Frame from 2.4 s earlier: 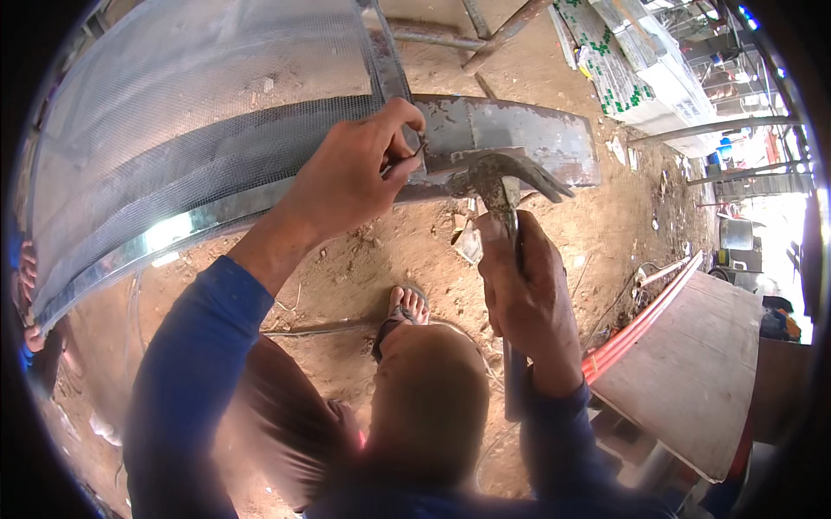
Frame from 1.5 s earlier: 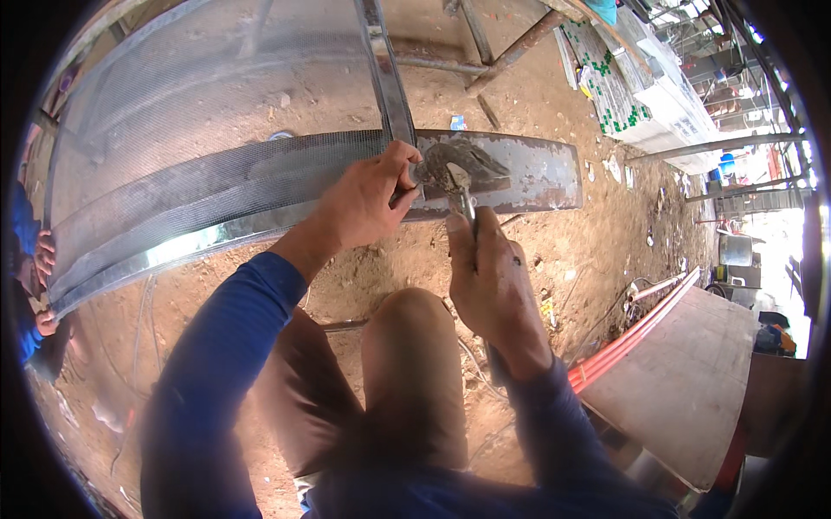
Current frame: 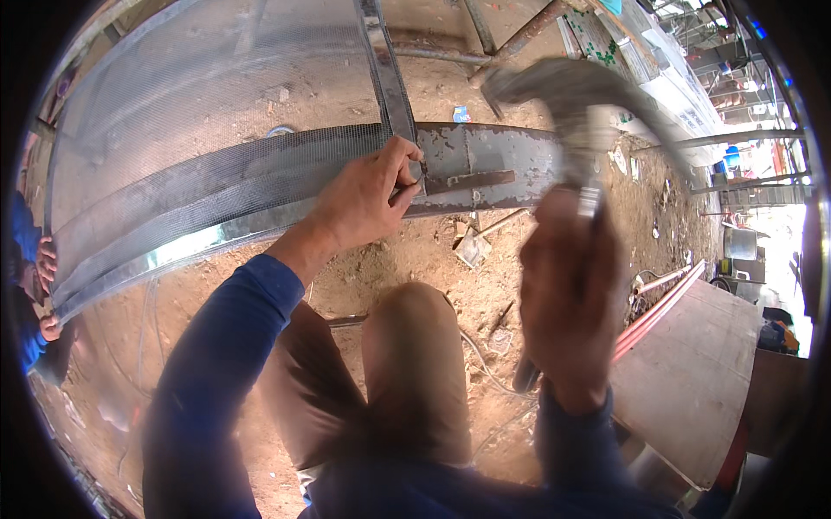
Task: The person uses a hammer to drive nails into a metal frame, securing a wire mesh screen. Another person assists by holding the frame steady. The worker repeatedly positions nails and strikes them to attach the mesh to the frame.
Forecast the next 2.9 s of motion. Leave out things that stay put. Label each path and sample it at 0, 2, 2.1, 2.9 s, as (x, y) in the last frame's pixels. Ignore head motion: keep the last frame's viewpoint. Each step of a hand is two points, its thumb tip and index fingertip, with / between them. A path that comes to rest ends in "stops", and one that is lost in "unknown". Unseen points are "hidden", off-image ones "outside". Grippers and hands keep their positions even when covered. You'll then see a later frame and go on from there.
claw hammer with metal handle: (587, 188) (564, 176) stops
small dark nail: hidden (426, 175) (428, 174) (506, 133)
left hand: (414, 189)/(412, 157) (410, 191)/(436, 134) stops
right hand: (528, 218)/(522, 213) (440, 185)/(435, 163) (442, 182)/(438, 162) (509, 141)/(511, 133)

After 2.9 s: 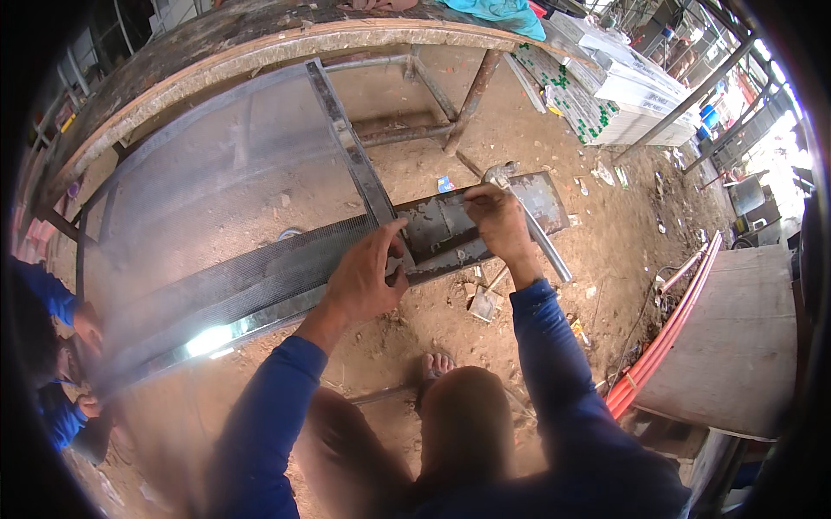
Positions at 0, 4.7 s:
left hand: (399, 271)/(404, 221) (436, 303)/(436, 252)
right hand: (467, 205)/(467, 198) outside

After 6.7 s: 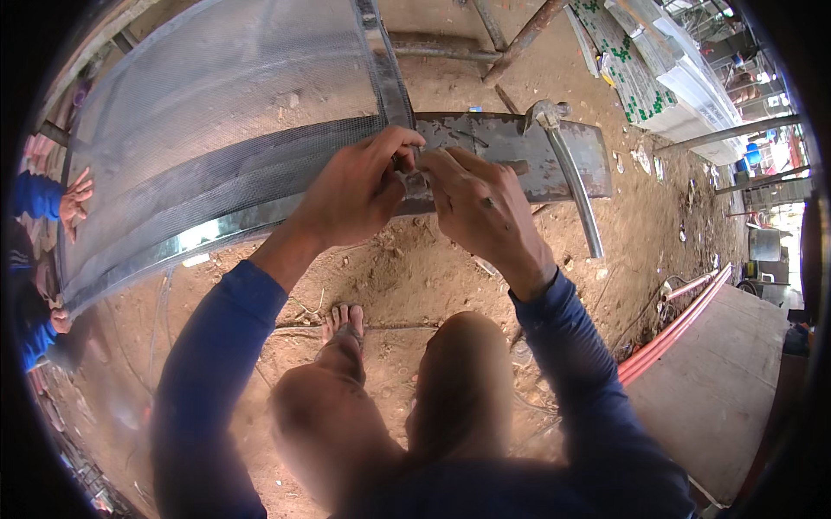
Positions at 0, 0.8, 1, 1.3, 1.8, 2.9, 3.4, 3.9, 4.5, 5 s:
claw hammer with metal handle: (569, 169) (569, 169) (569, 169) (569, 169) (572, 167) (494, 199) (547, 166) (616, 150) (512, 197) (479, 208)
left hand: (393, 177)/(419, 142) (402, 175)/(419, 140) (406, 181)/(422, 142) (407, 179)/(420, 138) (415, 179)/(421, 123) stops
right hand: (440, 178)/(424, 161) (432, 178)/(418, 158) (438, 178)/(429, 167) (432, 178)/(415, 165) (562, 166)/(577, 149) (486, 217)/(496, 217) (522, 201)/(511, 210) (589, 198)/(558, 207) (494, 216)/(493, 216) (476, 216)/(477, 212)

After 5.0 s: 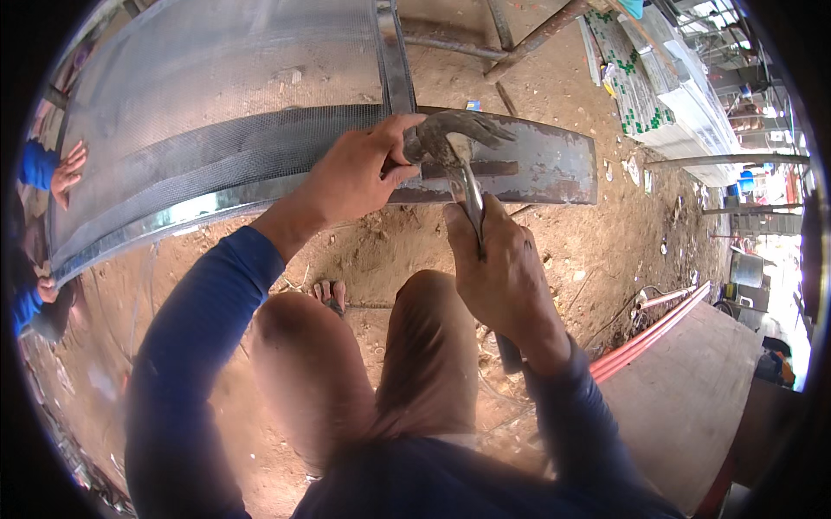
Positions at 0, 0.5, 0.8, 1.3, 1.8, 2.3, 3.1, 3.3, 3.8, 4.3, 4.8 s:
claw hammer with metal handle: (473, 208) (470, 204) (563, 151) (498, 183) (466, 185) (472, 209) (475, 229) (479, 229) (517, 222) (504, 207) (469, 209)
left hand: (411, 173)/(422, 117) (410, 173)/(420, 122) (411, 172)/(424, 122) (401, 171)/(418, 119) (397, 156)/(414, 136) (401, 154)/(423, 126) (399, 150)/(414, 117) (401, 154)/(416, 123) (408, 164)/(426, 90) (411, 174)/(422, 89) (410, 173)/(419, 88)
right hand: (468, 214)/(469, 210) (462, 218)/(474, 215) (526, 155)/(512, 183) (459, 177)/(467, 188) (437, 184)/(446, 179) (439, 179)/(445, 174) (454, 206)/(448, 180) (454, 203)/(455, 180) (482, 203)/(481, 211) (480, 221)/(493, 234) (497, 232)/(492, 213)

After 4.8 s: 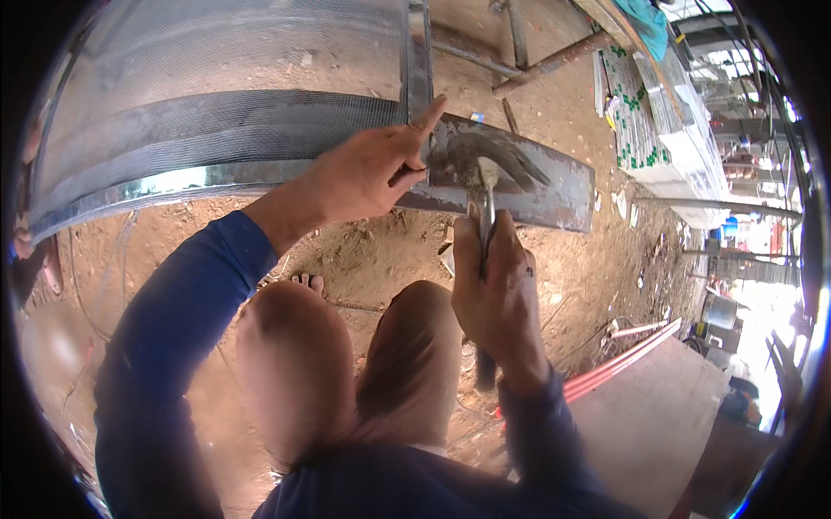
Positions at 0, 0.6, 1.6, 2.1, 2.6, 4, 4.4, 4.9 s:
claw hammer with metal handle: (484, 223) (571, 204) (669, 257) (606, 227) (471, 219) (476, 227) (484, 221) (537, 195)
left hand: (418, 176)/(445, 90) (416, 183)/(442, 95) (415, 177)/(440, 93) (416, 177)/(440, 94) (405, 176)/(427, 98) (401, 191)/(421, 119) (409, 185)/(432, 111) (402, 182)/(427, 107)
right hand: (505, 250)/(504, 230) (562, 208)/(548, 217) (616, 220)/(592, 240) (544, 242)/(532, 228) (480, 209)/(487, 217) (472, 220)/(471, 234) (501, 235)/(495, 236) (522, 190)/(530, 215)

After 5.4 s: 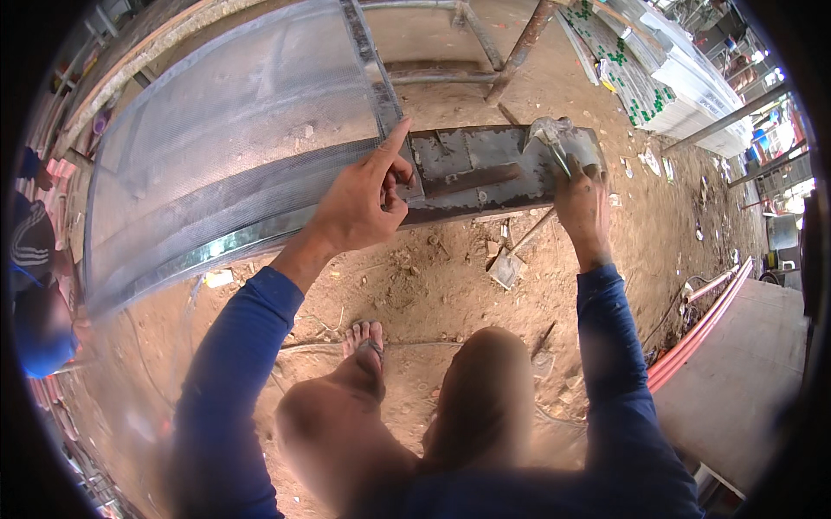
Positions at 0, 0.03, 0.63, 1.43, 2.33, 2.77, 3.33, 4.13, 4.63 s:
thin steel nail: hidden hidden (412, 165) (444, 149) (445, 149) (451, 146) (447, 146) stops
left hand: (395, 198)/(406, 117) (395, 198)/(407, 118) (389, 180)/(408, 118) (412, 199)/(429, 145) (409, 195)/(423, 136) (409, 186)/(412, 115) (410, 188)/(415, 129) (383, 185)/(421, 139) (398, 192)/(428, 139)
right hand: (562, 173)/(572, 157) (560, 170)/(571, 154) (416, 172)/(417, 166) (452, 146)/(448, 151) (451, 148)/(449, 155) stops

